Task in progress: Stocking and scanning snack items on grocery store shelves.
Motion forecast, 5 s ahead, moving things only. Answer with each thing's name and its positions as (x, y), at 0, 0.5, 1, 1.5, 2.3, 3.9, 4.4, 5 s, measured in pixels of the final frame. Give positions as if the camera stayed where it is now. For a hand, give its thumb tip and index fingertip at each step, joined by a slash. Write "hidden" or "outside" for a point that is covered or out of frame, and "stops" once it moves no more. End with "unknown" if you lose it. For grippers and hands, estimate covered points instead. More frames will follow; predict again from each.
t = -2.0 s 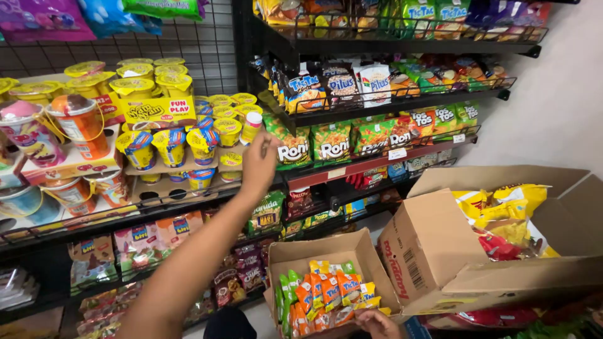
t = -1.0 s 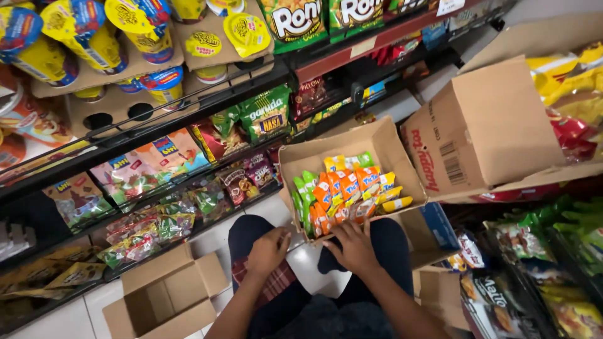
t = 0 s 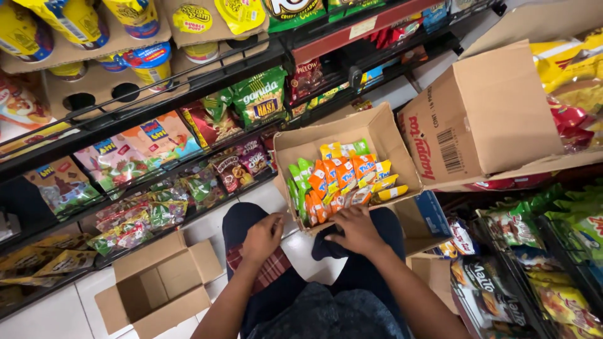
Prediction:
left hand: (280, 223)/(281, 216) (272, 224)/(276, 222) (284, 220)/(277, 217) (281, 222)/(276, 219) (283, 232)/(279, 229) (284, 218)/(282, 211) (281, 221)/(281, 211) (255, 222)/(253, 209)
right hand: (328, 240)/(331, 220) (322, 242)/(329, 216) (325, 209)/(330, 204) (324, 203)/(326, 186) (306, 182)/(310, 163) unknown

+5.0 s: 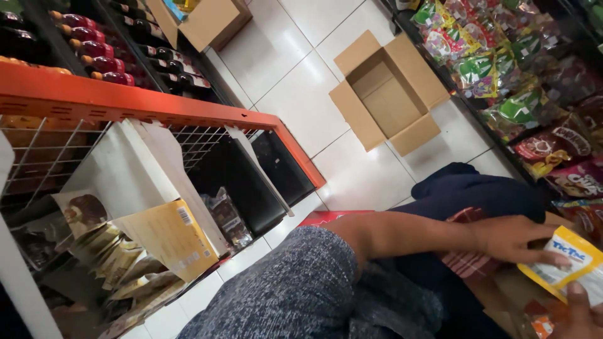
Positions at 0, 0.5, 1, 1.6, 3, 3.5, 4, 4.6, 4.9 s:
yellow Tic Tac snack packet: (563, 264) (560, 260) (557, 277) (601, 322) (540, 267) (518, 336) (539, 316) (498, 299) (507, 310)
maroon plaid cloth: (468, 247) (468, 247) (468, 247) (468, 247) (497, 318) outside (495, 334) outside outside
left hand: (557, 262)/(568, 249) (548, 248)/(553, 242) (530, 271)/(542, 254) (536, 300)/(584, 279) (552, 262)/(551, 271) (578, 329)/outside (558, 286)/(558, 319) (526, 303)/(525, 320) (542, 308)/outside
right hand: (575, 289)/(576, 283) (566, 266)/(580, 263) (562, 283)/(575, 288) outside (487, 332)/(518, 331) outside outside outside outside

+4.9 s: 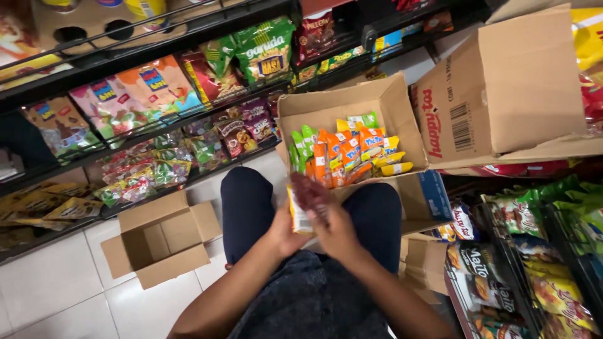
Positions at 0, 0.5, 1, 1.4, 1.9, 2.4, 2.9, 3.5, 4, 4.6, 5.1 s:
yellow Tic Tac snack packet: (299, 210) (218, 190) (235, 172) (276, 182) (276, 183) (270, 177) (269, 171) (273, 169) (272, 171) (278, 178) (245, 166)
maroon plaid cloth: (312, 198) (264, 208) (252, 229) stops
black handheld barcode scanner: (367, 37) (367, 37) (367, 37) (372, 39) (380, 28) (390, 143) (325, 200) (309, 209) (307, 212) (336, 190) (367, 119)
left hand: (294, 190)/(320, 192) (180, 182)/(229, 166) (231, 171)/(234, 159) (268, 176)/(278, 172) (269, 179)/(266, 165) (271, 187)/(258, 163) (263, 179)/(256, 161) (274, 194)/(251, 155) (274, 194)/(250, 156) (276, 198)/(267, 167) (253, 182)/(242, 160)
right hand: (314, 205)/(319, 180) (277, 215)/(276, 200) (283, 213)/(280, 207) (369, 58)/(395, 41) (395, 38)/(386, 43) (384, 172)/(381, 148) (320, 222)/(325, 205) (307, 232)/(311, 224) (305, 237)/(308, 228) (350, 196)/(341, 174) (361, 146)/(365, 130)

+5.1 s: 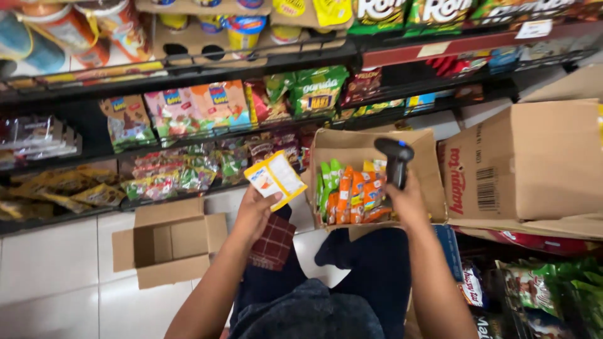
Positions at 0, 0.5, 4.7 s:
black handheld barcode scanner: (395, 159) (419, 77) hidden
left hand: (280, 196)/(273, 174) (256, 181)/(286, 159) (392, 111)/(399, 103)
right hand: (385, 182)/(391, 168) (410, 85)/(420, 79) (399, 204)/(400, 199)

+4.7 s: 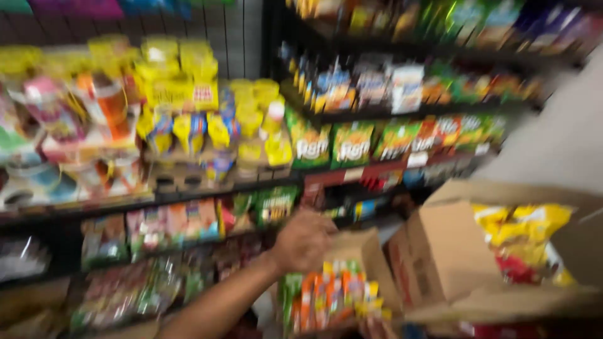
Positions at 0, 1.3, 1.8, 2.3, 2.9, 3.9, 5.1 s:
yellow Tic Tac snack packet: hidden (331, 275) (269, 309) outside outside outside (250, 336)
left hand: (323, 244)/(327, 238) outside (255, 333)/(265, 318) (204, 336)/(208, 330) (184, 331)/(200, 329) (238, 328)/(257, 335) (230, 328)/(267, 328)
right hand: (364, 330)/(364, 323) (312, 285)/(322, 281) outside/(267, 331) outside outside outside/(314, 336) outside

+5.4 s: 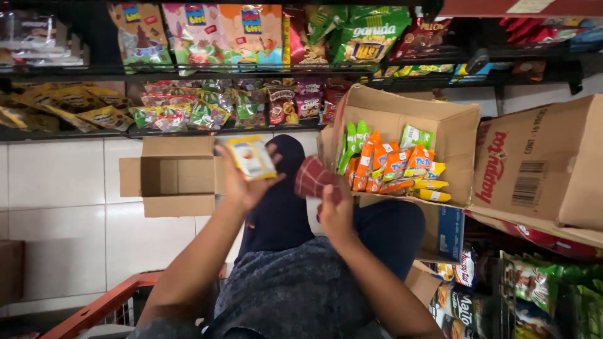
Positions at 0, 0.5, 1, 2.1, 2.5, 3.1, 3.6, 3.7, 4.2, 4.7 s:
yellow Tic Tac snack packet: (252, 158) (279, 150) (303, 158) (300, 159) (301, 160) (301, 160) (309, 177) (309, 178) (308, 173) (312, 159)
maroon plaid cloth: (318, 181) (286, 193) stops
black handheld barcode scanner: (478, 62) (478, 62) (478, 62) (406, 183) (330, 198) (334, 197) (357, 198) (354, 199) (353, 199) (364, 181)
left hand: (215, 152)/(262, 141) (277, 148)/(283, 144) (304, 161)/(308, 151) (283, 151)/(302, 147) (291, 156)/(301, 143) (293, 156)/(302, 142) (308, 164)/(316, 167) (309, 166)/(315, 172) (308, 176)/(313, 166) (307, 168)/(309, 148)
right hand: (328, 182)/(326, 181) (306, 196)/(305, 190) (456, 87)/(487, 79) (384, 202)/(392, 188) (329, 219)/(336, 204) (330, 218)/(337, 202) (379, 188)/(354, 181) (368, 189)/(351, 185) (369, 190)/(350, 185) (355, 203)/(359, 196)

